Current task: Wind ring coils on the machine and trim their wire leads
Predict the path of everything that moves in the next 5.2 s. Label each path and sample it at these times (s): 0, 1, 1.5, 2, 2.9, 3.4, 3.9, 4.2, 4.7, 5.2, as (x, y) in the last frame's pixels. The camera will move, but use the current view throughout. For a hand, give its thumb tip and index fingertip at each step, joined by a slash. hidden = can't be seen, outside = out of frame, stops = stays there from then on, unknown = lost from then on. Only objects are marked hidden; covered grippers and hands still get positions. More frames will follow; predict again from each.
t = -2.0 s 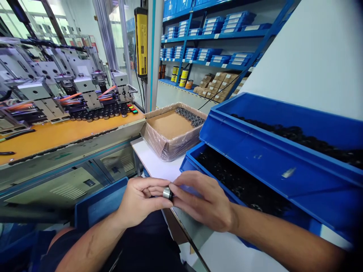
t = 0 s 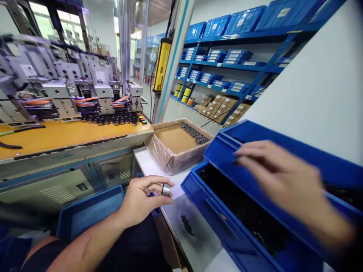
silver metal stator ring: (166, 190) (176, 205) (184, 210) (185, 206) (127, 142) hidden hidden hidden hidden hidden
black plastic end cap: hidden (184, 209) (184, 205) (184, 200) hidden hidden hidden hidden hidden hidden
silver metal stator ring: hidden hidden hidden hidden hidden hidden hidden hidden (172, 164) (163, 201)
left hand: (172, 203)/(169, 183) (183, 223)/(181, 196) (185, 219)/(188, 201) (182, 207)/(185, 192) (130, 146)/(127, 144) (118, 125)/(117, 120) (200, 142)/(197, 141) (202, 144)/(200, 142) (176, 168)/(177, 160) (167, 216)/(167, 193)

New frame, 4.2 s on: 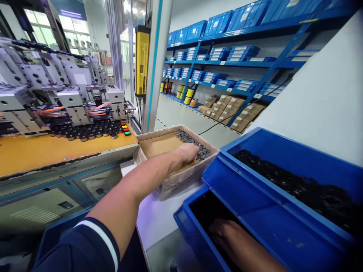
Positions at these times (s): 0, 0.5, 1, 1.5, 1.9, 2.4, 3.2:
silver metal stator ring: hidden (137, 210) outside outside outside outside outside
left hand: (199, 158)/(196, 156) (140, 221)/(145, 204) outside outside outside outside outside
right hand: (216, 233)/(212, 241) (209, 227)/(204, 228) outside outside outside outside outside

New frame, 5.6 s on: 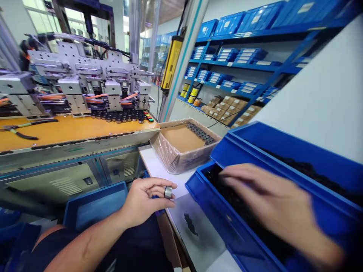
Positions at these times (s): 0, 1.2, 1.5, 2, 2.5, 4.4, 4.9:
silver metal stator ring: (168, 193) (177, 207) (185, 208) (185, 208) (184, 205) hidden hidden
black plastic end cap: (221, 178) (184, 212) (192, 210) (186, 204) (185, 201) hidden hidden
left hand: (176, 207)/(174, 186) (181, 225)/(182, 198) (190, 223)/(187, 200) (188, 220)/(186, 200) (183, 214)/(188, 198) (207, 141)/(209, 138) (158, 184)/(160, 170)
right hand: (220, 188)/(215, 183) (186, 217)/(186, 205) (195, 221)/(189, 204) (191, 212)/(190, 207) (194, 210)/(188, 202) unknown

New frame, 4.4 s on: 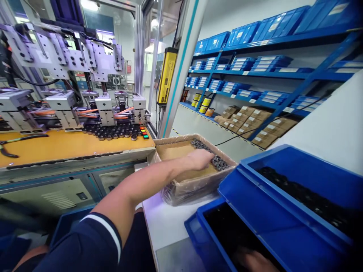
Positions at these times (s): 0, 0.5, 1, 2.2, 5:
silver metal stator ring: hidden (119, 230) outside outside (113, 254)
left hand: (209, 167)/(212, 165) (119, 244)/(125, 220) outside outside outside/(124, 244)

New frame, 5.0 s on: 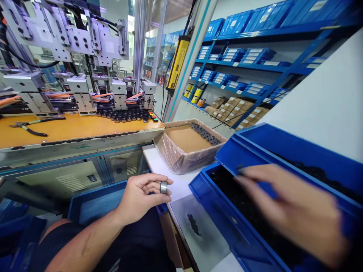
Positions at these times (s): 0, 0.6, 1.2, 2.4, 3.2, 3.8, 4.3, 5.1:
silver metal stator ring: (163, 187) (147, 210) outside (109, 136) hidden hidden hidden hidden
black plastic end cap: (239, 172) (153, 211) outside hidden hidden hidden hidden hidden
black-handled cutting pliers: (28, 125) (28, 125) (28, 125) (28, 125) (28, 125) (20, 108) outside (19, 18)
left hand: (171, 201)/(169, 182) (157, 226)/(154, 198) outside/(53, 262) (72, 204)/(74, 183) unknown
right hand: (228, 187)/(225, 184) (159, 213)/(155, 207) outside (111, 143)/(107, 137) (56, 138)/(52, 118) (32, 118)/(32, 112) (9, 68)/(12, 90) (33, 25)/(35, 41)

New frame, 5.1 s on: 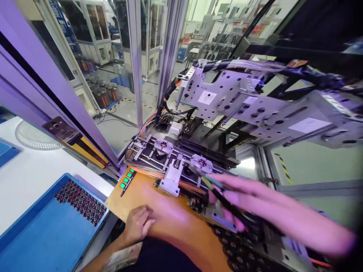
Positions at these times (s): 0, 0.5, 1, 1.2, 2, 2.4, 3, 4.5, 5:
black-handled cutting pliers: (211, 184) (178, 145) (178, 145) (177, 144) (236, 170) (236, 172) (302, 191) outside outside
left hand: (154, 218)/(154, 216) (153, 213)/(154, 208) (152, 211)/(154, 207) (152, 211)/(154, 207) (150, 213)/(149, 213) (151, 212)/(150, 211) (151, 213)/(150, 210) unknown
right hand: (223, 196)/(202, 179) (165, 138)/(176, 154) (173, 145)/(175, 151) (169, 145)/(175, 148) (221, 168)/(230, 176) (219, 168)/(230, 176) (283, 187)/(298, 201) outside outside

